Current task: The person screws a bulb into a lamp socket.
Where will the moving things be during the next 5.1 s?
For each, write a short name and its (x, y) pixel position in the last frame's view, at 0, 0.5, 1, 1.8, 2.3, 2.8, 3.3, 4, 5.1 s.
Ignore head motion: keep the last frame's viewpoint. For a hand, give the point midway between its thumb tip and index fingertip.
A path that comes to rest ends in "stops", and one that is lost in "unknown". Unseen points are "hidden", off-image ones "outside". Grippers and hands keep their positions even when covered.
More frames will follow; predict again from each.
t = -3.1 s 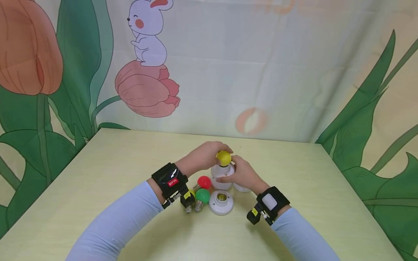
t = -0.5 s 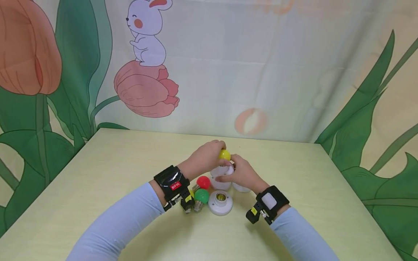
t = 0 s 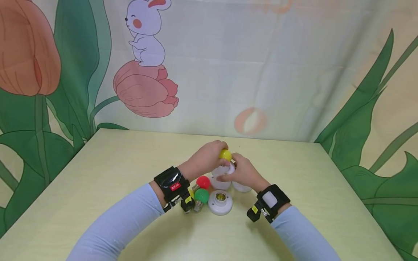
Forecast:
white lamp socket: (223, 170) (224, 167) (225, 167) (271, 166) (274, 168) stops
yellow light bulb: (225, 155) (226, 156) (227, 156) (274, 157) stops
white lamp socket: (241, 187) (241, 187) (241, 187) (241, 187) (241, 187) (241, 187) (241, 182) (231, 155) (221, 164)
left hand: (221, 155) (206, 138) (175, 157) (171, 160) (171, 160) (173, 159) (175, 160) (176, 160) (201, 177)
right hand: (214, 166) (216, 164) (218, 163) (261, 161) (268, 141) (240, 162) (231, 172) (221, 154) (212, 160)

